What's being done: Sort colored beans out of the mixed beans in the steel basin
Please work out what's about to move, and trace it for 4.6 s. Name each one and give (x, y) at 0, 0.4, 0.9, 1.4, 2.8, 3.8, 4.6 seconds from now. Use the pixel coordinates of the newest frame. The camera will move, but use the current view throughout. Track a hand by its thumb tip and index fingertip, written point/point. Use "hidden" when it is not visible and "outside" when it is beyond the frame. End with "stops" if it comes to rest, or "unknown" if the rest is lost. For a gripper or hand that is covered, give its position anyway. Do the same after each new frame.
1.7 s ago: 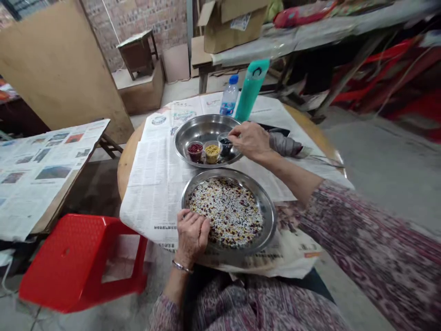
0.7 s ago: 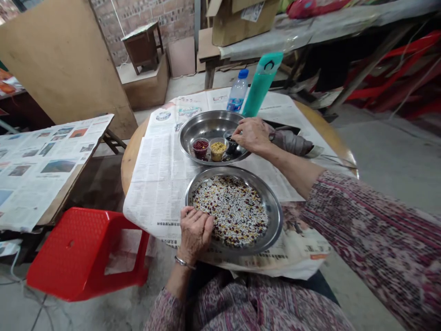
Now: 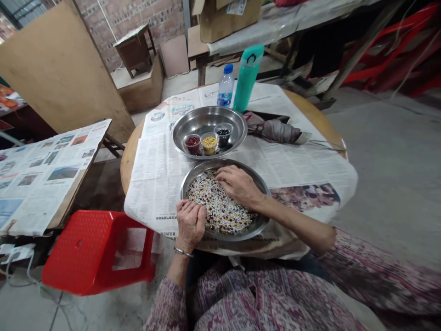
mixed beans: (219, 201) (222, 194) (219, 196) (218, 191) (224, 199) stops
left hand: (202, 207)/(206, 218) (202, 207)/(206, 210) (222, 225)/(213, 198) (236, 201)/(241, 200) (219, 206)/(225, 208) (210, 199)/(213, 201) (225, 195)/(227, 192)
right hand: (219, 181)/(214, 183) (215, 209)/(211, 209) (236, 194)/(231, 193) (249, 194)/(234, 188) (258, 184)/(247, 176) (256, 183)/(245, 178) (253, 184)/(244, 179)

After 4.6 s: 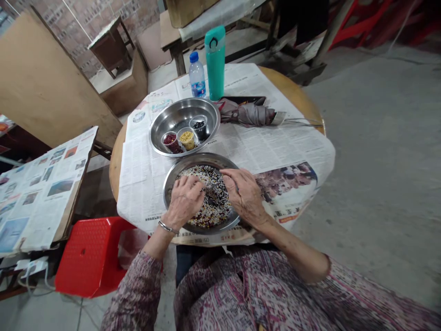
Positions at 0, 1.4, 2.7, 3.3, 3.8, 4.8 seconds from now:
left hand: (204, 191)/(206, 187) (204, 200)/(205, 190) (202, 219)/(201, 207) (212, 186)/(215, 177) (212, 198)/(214, 188) (199, 192)/(204, 185)

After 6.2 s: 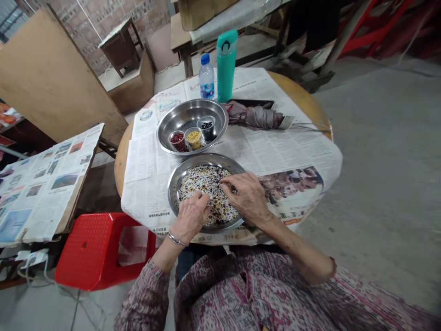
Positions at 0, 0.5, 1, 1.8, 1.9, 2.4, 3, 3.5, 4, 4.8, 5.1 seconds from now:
left hand: (209, 208)/(210, 206) (205, 197)/(200, 188) (232, 212)/(234, 211) (220, 173)/(214, 167) (228, 179)/(228, 173) (209, 201)/(211, 198) (194, 204)/(199, 205) (187, 210)/(193, 211) stops
right hand: (222, 184)/(220, 183) (222, 185)/(220, 185) (228, 181)/(221, 178) (235, 176)/(226, 171) (236, 176)/(225, 171) (230, 179)/(222, 175) (216, 209)/(215, 199) (193, 199)/(190, 197) (192, 203)/(184, 199) (195, 185)/(183, 184) (202, 194)/(201, 187)

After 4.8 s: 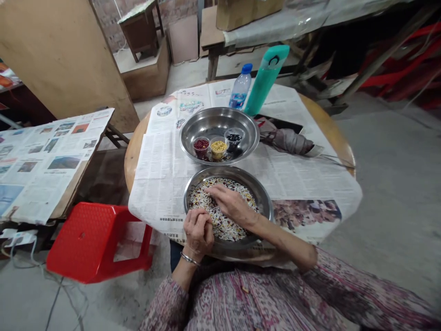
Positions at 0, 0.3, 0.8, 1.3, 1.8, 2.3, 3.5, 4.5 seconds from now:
left hand: (205, 220)/(212, 223) (205, 220)/(212, 223) (202, 219)/(205, 214) (203, 218)/(207, 215) (204, 218)/(208, 216) (205, 218)/(209, 217) (198, 217)/(206, 213) (200, 216)/(206, 214)
right hand: (216, 196)/(203, 191) (220, 205)/(219, 197) (203, 219)/(198, 221) (221, 196)/(217, 199) (225, 222)/(219, 224) (217, 205)/(212, 204) (204, 195)/(204, 194) (233, 200)/(231, 193)

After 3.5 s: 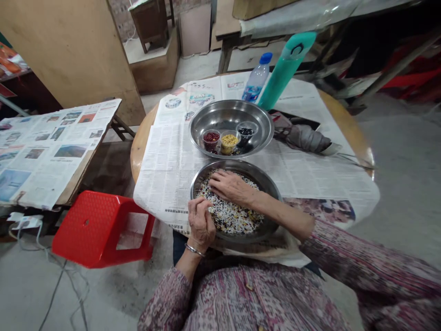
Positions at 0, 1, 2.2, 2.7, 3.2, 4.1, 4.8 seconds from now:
mixed beans: (231, 206) (229, 201) (232, 195) (229, 202) (230, 201) (230, 205) (229, 197)
right hand: (211, 188)/(211, 188) (241, 195)/(239, 188) (207, 218)/(199, 211) (215, 180)/(211, 174) (230, 184)/(226, 184) (228, 197)/(214, 191) (232, 211)/(224, 212)

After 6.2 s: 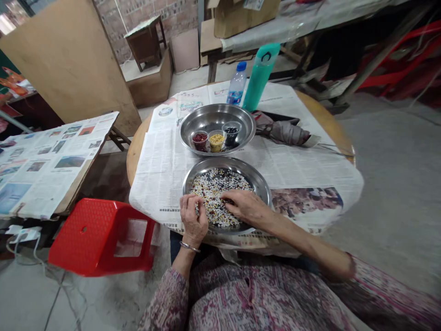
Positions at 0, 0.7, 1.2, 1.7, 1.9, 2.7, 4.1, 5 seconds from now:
left hand: (199, 203)/(204, 204) (200, 203)/(204, 204) (199, 203)/(204, 204) (199, 202)/(203, 203) (199, 202)/(203, 203) (199, 202)/(204, 203) (213, 195)/(213, 186) (232, 177)/(230, 174)
right hand: (226, 203)/(219, 201) (224, 188)/(222, 184) (214, 206)/(208, 208) (200, 192)/(197, 191) (201, 191)/(200, 189) (216, 193)/(213, 193) (243, 193)/(233, 185) (252, 193)/(240, 180)

